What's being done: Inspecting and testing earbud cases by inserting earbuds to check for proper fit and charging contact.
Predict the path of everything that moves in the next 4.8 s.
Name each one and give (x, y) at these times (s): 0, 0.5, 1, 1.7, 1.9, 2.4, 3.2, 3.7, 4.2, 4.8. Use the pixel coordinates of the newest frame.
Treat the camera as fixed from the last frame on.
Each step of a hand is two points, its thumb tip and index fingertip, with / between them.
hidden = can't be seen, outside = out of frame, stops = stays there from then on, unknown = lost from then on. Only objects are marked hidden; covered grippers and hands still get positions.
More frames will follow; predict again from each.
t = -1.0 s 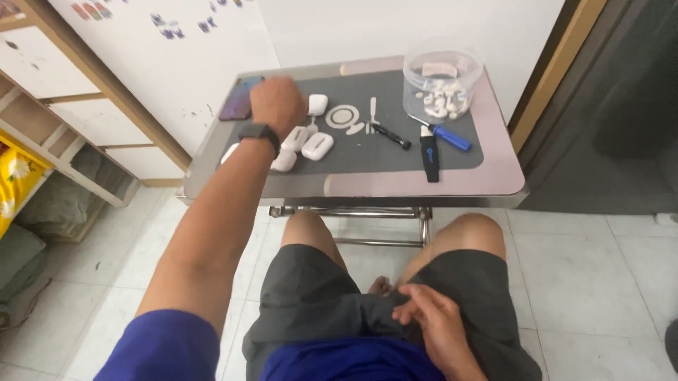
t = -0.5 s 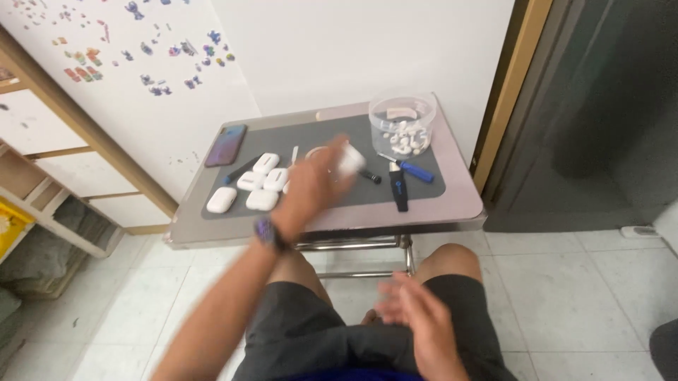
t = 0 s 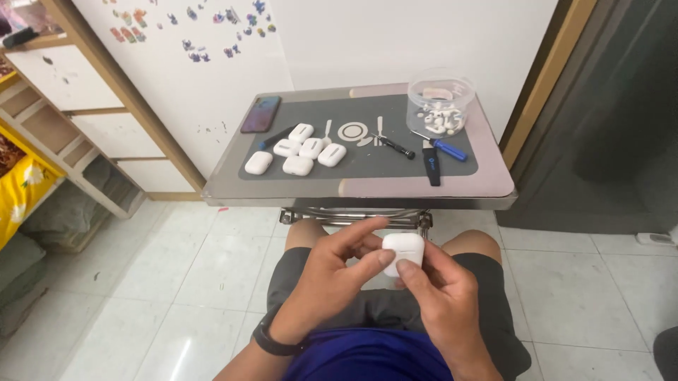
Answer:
white earbud charging case: (404, 254) (392, 263) (409, 280) (417, 272) (411, 271) (401, 275) (402, 281) (410, 269) (409, 269) (413, 262)
left hand: (389, 256)/(391, 225) (373, 235)/(384, 229) (394, 274)/(397, 264) (403, 276)/(406, 266) (397, 265)/(401, 257) (393, 262)/(395, 247) (393, 267)/(395, 266) (396, 263)/(401, 257) (390, 260)/(400, 248) (402, 279)/(407, 239)
right hand: (405, 264)/(403, 237) (390, 281)/(393, 254) (394, 291)/(398, 259) (400, 293)/(405, 258) (398, 293)/(405, 258) (393, 297)/(400, 267) (393, 294)/(400, 268) (403, 292)/(405, 263) (410, 285)/(401, 263) (421, 277)/(412, 254)

